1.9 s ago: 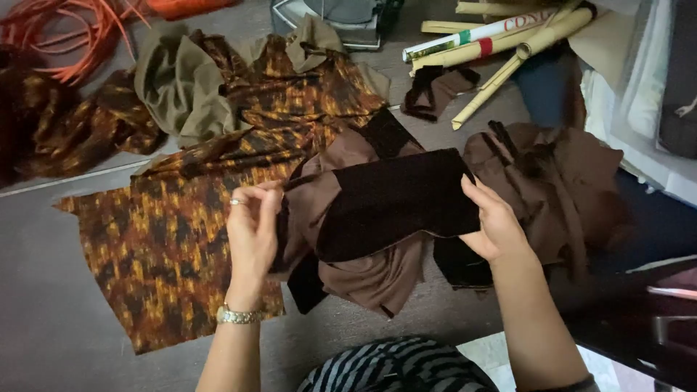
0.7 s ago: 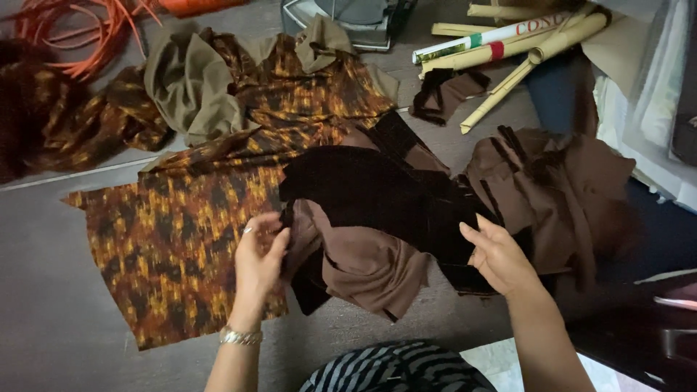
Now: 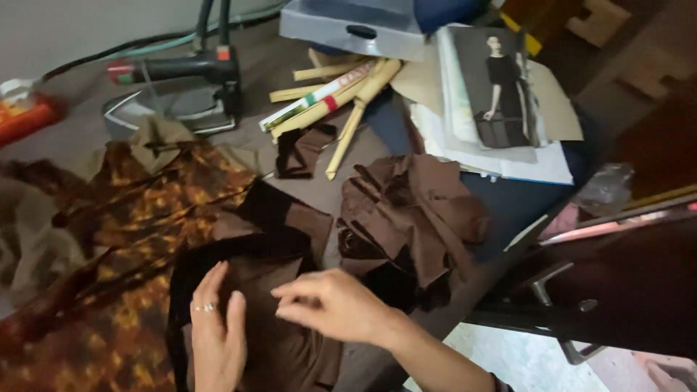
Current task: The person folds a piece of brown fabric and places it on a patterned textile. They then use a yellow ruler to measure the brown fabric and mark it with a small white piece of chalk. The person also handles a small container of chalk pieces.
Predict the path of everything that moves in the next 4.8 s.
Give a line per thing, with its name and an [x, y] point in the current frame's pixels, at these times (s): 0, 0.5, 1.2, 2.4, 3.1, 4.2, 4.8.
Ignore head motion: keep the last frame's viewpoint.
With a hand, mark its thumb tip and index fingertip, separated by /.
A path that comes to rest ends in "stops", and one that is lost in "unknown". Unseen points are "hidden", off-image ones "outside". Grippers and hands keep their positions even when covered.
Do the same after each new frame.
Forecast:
rectangular brown velvet piece: hidden hidden hidden hidden hidden [289, 256] [292, 270]
large brown fabric piece: [441, 201] [432, 203] [525, 178] [234, 258] [248, 330] stops
left hand: [235, 295]/[223, 265] [291, 318]/[267, 275] [344, 276]/[330, 247] [173, 268]/[178, 268] [227, 289]/[235, 270] [271, 258]/[269, 254] [229, 264]/[235, 265]
right hand: [281, 310]/[268, 298] [452, 192]/[462, 185] [610, 141]/[576, 131] [337, 215]/[309, 234] [373, 205]/[367, 208] [342, 225]/[340, 206] [329, 233]/[322, 248]

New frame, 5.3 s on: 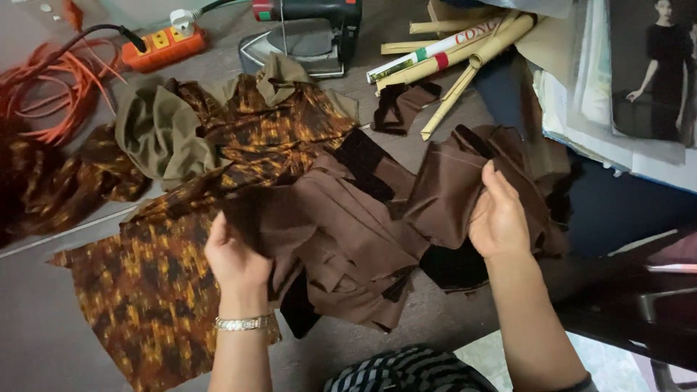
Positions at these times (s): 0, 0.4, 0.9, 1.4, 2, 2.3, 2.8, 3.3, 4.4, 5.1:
rectangular brown velvet piece: [446, 198] [418, 199] [388, 230] [419, 218] [398, 208] [269, 265] [284, 290] [380, 290] [189, 308] [12, 366]
tapered brown velvet strip: [267, 223] [284, 233] [292, 220] [310, 232] [292, 238] [259, 261] [279, 285] [374, 288] [158, 327] outside
large brown fabric piece: [348, 240] [348, 240] [348, 240] [348, 240] [348, 240] [348, 240] [336, 223] [403, 208] [474, 204] [474, 204]
bunch of brown velvet scraps: [348, 245] [348, 245] [348, 245] [348, 245] [348, 245] [348, 245] [339, 239] [408, 230] [457, 227] [457, 227]
left hand: [220, 208]/[236, 197] [252, 206]/[268, 192] [303, 219]/[298, 211] [252, 204]/[272, 213] [250, 222]/[283, 215] [258, 248]/[260, 256] [287, 273]/[281, 252] [386, 267]/[387, 246] [133, 308]/[155, 272] outside
right hand: [486, 160]/[476, 152] [463, 162]/[445, 150] [403, 210]/[401, 201] [469, 181]/[444, 178] [433, 172]/[432, 191] [300, 288]/[284, 280] [345, 247]/[385, 182] [413, 248]/[433, 212] [227, 302]/[227, 291] [95, 359]/[103, 342]

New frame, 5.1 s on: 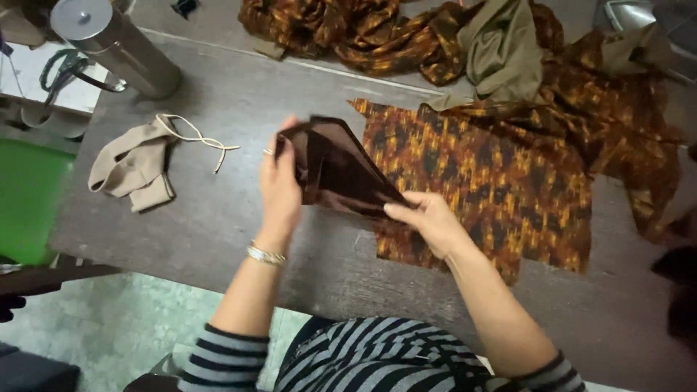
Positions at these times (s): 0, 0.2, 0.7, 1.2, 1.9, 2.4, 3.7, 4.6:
rectangular brown velvet piece: [348, 174] [350, 191] [366, 182] [394, 188] [426, 206] [430, 207] [449, 238] [443, 239]
tapered brown velvet strip: [314, 161] [271, 147] [233, 157] stops
left hand: [285, 135]/[290, 117] [237, 136]/[246, 137] [241, 130]/[220, 120] [349, 171]/[348, 159] [372, 225]/[374, 222] [385, 217]/[381, 212] [402, 216]/[415, 203] [416, 210]/[409, 197]
right hand: [397, 208]/[396, 198] [396, 189]/[396, 185] [414, 187]/[416, 178] [445, 188]/[442, 176] [489, 249]/[480, 240] [494, 235]/[490, 226] [516, 230]/[508, 221] [524, 240]/[524, 240]

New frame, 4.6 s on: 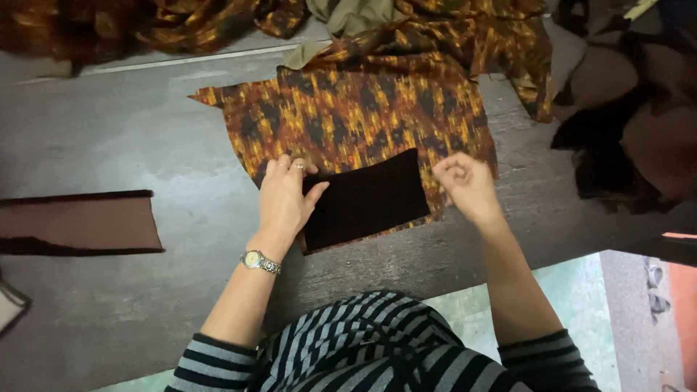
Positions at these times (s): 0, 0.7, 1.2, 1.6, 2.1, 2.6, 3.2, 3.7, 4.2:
rectangular brown velvet piece: [363, 203] [363, 200] [359, 193] [356, 199] [358, 198] [361, 196] [360, 196] [366, 201] [340, 107]
left hand: [324, 186]/[311, 176] [320, 184]/[312, 181] [364, 226]/[364, 222] [411, 235]/[408, 214] [398, 222]/[395, 220] [332, 248]/[336, 239] [327, 245]/[327, 243] [309, 191]/[304, 184] [270, 151]/[269, 135]
right hand: [437, 170]/[437, 169] [423, 212]/[431, 210] [423, 203]/[430, 200] [419, 209]/[427, 200] [422, 207]/[429, 201] [423, 209]/[430, 203] [422, 208]/[430, 204] [411, 161]/[413, 151] [422, 125]/[423, 104]

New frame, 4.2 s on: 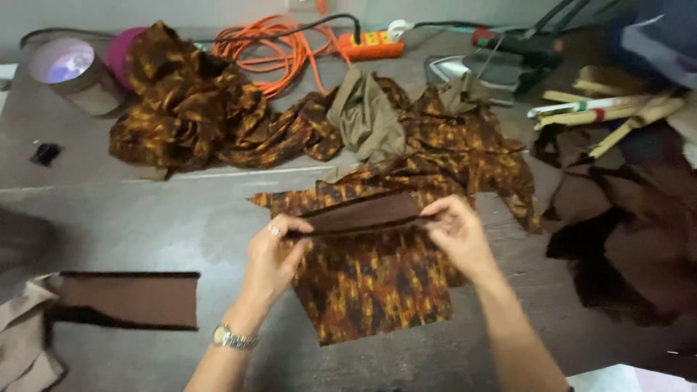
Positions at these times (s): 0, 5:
right hand: [429, 232]/[430, 216] outside

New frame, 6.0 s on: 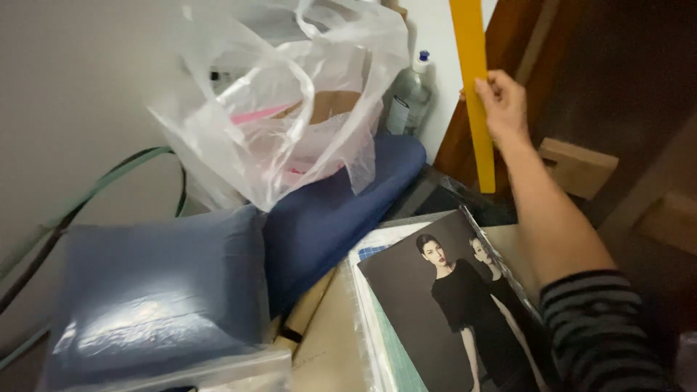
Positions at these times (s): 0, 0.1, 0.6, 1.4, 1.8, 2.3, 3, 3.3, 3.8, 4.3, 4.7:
yellow ruler: [473, 60] [484, 48] [45, 243] hidden hidden hidden hidden hidden hidden hidden hidden
right hand: [476, 82]/[475, 86] [486, 61]/[484, 69] [120, 277]/[96, 258] unknown

